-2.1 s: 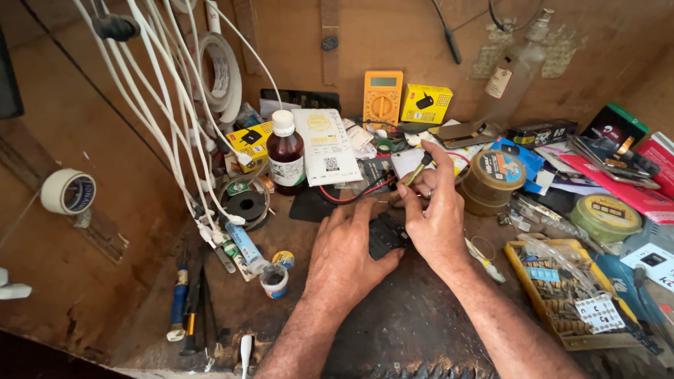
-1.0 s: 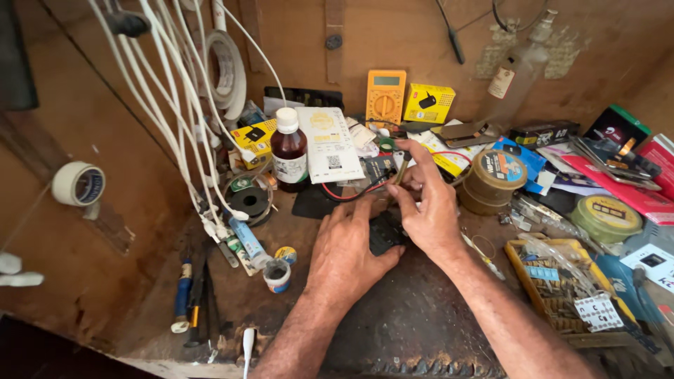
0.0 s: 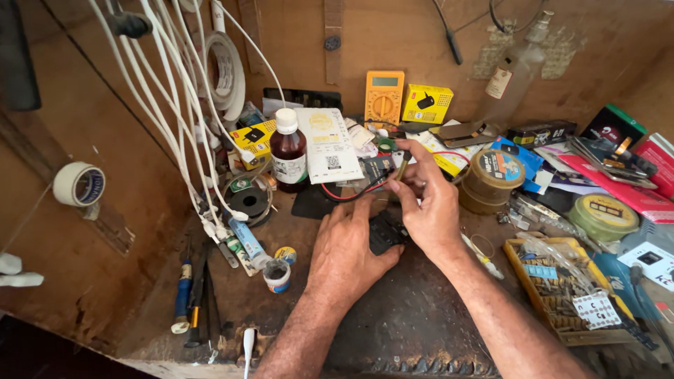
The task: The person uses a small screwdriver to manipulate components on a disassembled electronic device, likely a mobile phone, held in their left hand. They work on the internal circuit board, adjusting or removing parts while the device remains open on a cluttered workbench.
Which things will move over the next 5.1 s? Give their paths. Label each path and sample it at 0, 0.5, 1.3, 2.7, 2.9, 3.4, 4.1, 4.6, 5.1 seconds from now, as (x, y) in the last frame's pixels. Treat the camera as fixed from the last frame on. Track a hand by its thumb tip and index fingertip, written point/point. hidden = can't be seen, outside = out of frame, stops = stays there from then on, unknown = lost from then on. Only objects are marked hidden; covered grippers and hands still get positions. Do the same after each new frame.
small precision screwdriver: (400, 173) (406, 172) (404, 172) (405, 176) (401, 177) (401, 170) (404, 170) (417, 168) (441, 187)
left hand: (397, 253)/(374, 195) (399, 252)/(373, 195) (401, 251)/(375, 190) (398, 238)/(377, 202) (403, 254)/(376, 202) (398, 252)/(377, 197) stops
right hand: (391, 185)/(401, 142) (394, 187)/(413, 144) (388, 185)/(409, 143) (398, 174)/(410, 141) (403, 176)/(408, 136) (391, 181)/(405, 143) (397, 178)/(410, 140) (405, 180)/(431, 131) (433, 198)/(454, 154)

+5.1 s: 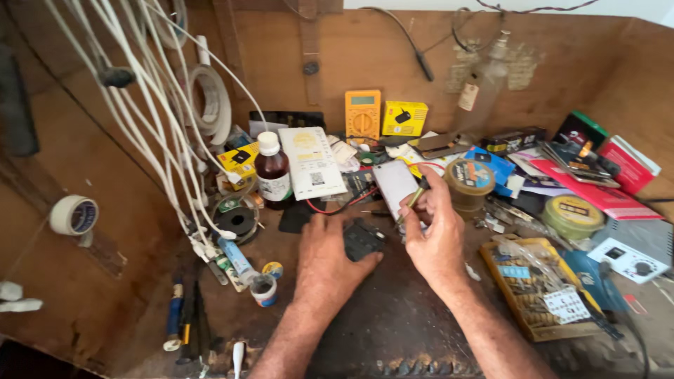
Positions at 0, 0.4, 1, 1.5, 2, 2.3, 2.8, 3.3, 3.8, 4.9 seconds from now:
small precision screwdriver: (414, 198) (418, 198) (420, 203) (422, 202) (422, 203) (423, 201) (423, 201) (422, 200) (423, 203) (396, 239)
black disassembled phone: (359, 242) (361, 239) (362, 220) (369, 223) (368, 220) (370, 220) (371, 221) (361, 237) stops
left hand: (377, 257)/(351, 218) (379, 260)/(329, 229) (349, 239)/(356, 221) (354, 242)/(368, 218) (347, 242)/(365, 213) (351, 241)/(367, 209) (353, 240)/(366, 220) (362, 234)/(349, 204) (376, 259)/(347, 216) (372, 255)/(338, 216)
right hand: (408, 208)/(423, 167) (412, 210)/(433, 167) (413, 208)/(437, 167) (413, 208)/(437, 168) (414, 208)/(439, 168) (414, 207)/(439, 169) (413, 208)/(438, 169) (413, 207)/(438, 167) (407, 207)/(436, 177) (395, 244)/(392, 233)

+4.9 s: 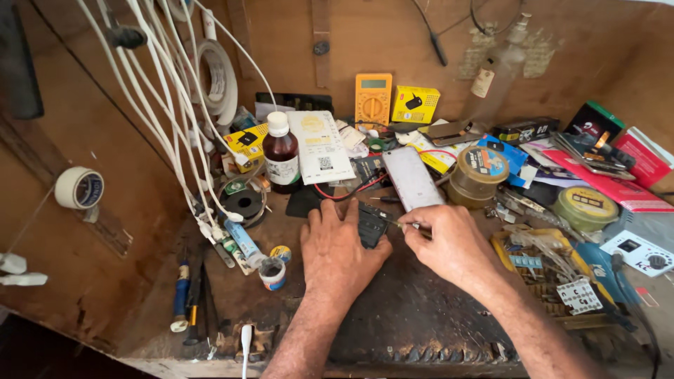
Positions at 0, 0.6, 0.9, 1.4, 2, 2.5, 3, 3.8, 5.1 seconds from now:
small precision screwdriver: (409, 225) (398, 221) (399, 217) (415, 233) (404, 216) (388, 224) (389, 226) (389, 221) (394, 217)
left hand: (384, 241)/(350, 201) (387, 240)/(349, 203) (387, 240)/(352, 206) (382, 236)/(345, 204) (380, 238)/(344, 202) (380, 237)/(345, 206) (382, 238)/(346, 209) stops
right hand: (407, 230)/(404, 219) (404, 224)/(403, 225) (407, 226)/(406, 220) (403, 230)/(401, 217) (402, 223)/(399, 218) (397, 235)/(396, 231) (402, 241)/(398, 226) (405, 243)/(403, 232) (405, 222)/(401, 223)

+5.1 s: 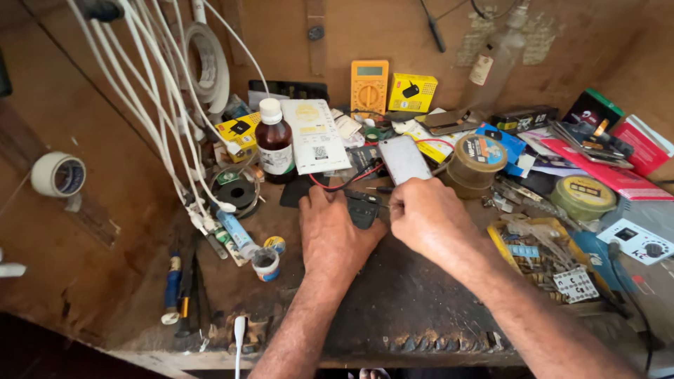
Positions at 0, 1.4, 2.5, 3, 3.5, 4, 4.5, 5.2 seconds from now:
small precision screwdriver: (390, 206) (398, 222) (385, 199) (385, 198) (387, 193) (390, 195) (394, 206) (413, 195)
left hand: (377, 222)/(345, 202) (374, 223)/(338, 204) (379, 226)/(336, 184) (378, 229)/(335, 186) (376, 230)/(335, 189) (378, 231)/(337, 190) (376, 231)/(337, 185) (376, 229)/(345, 203)
right hand: (401, 211)/(397, 212) (394, 224)/(398, 216) (375, 207)/(381, 197) (377, 201)/(382, 194) (381, 198)/(385, 193) (382, 198)/(386, 194) (376, 207)/(381, 197) (402, 192)/(406, 185)

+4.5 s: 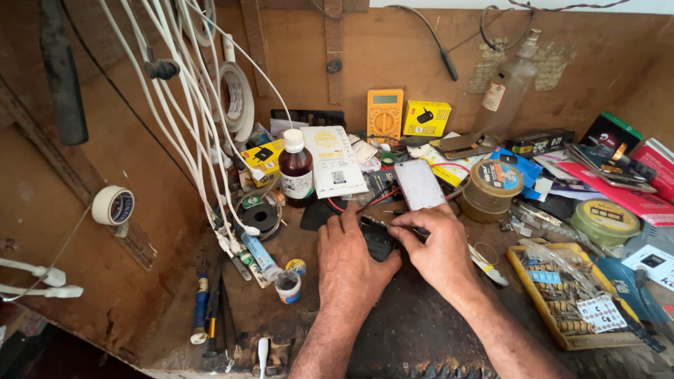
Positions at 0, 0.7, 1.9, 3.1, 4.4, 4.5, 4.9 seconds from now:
small precision screwdriver: (411, 230) (429, 218) (430, 236) (405, 212) (389, 216) stops
left hand: (394, 255)/(355, 210) (393, 253)/(362, 227) (391, 250)/(367, 227) (389, 250)/(368, 228) (398, 260)/(381, 237) stops
right hand: (393, 230)/(398, 220) (418, 216)/(422, 209) (442, 246)/(443, 238) (397, 211)/(396, 208) (393, 212)/(387, 217) stops

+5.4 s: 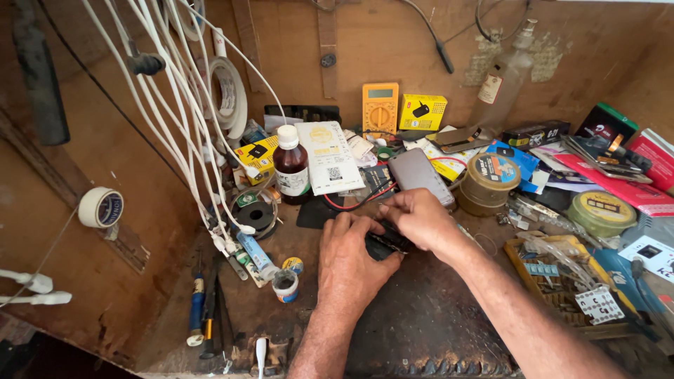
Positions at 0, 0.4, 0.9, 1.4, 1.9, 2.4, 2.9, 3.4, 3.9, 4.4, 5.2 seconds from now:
small precision screwdriver: (388, 213) (411, 218) (406, 215) (406, 212) (398, 221) (398, 222) (413, 218) (422, 218) (430, 234) (428, 233) (418, 224)
right hand: (386, 210)/(381, 218) (419, 209)/(414, 209) (405, 218)/(406, 215) (403, 214)/(404, 213) (402, 216)/(407, 217) (404, 218)/(404, 217) (426, 227)/(435, 219) (428, 226)/(432, 221) (431, 236)/(431, 231) stops

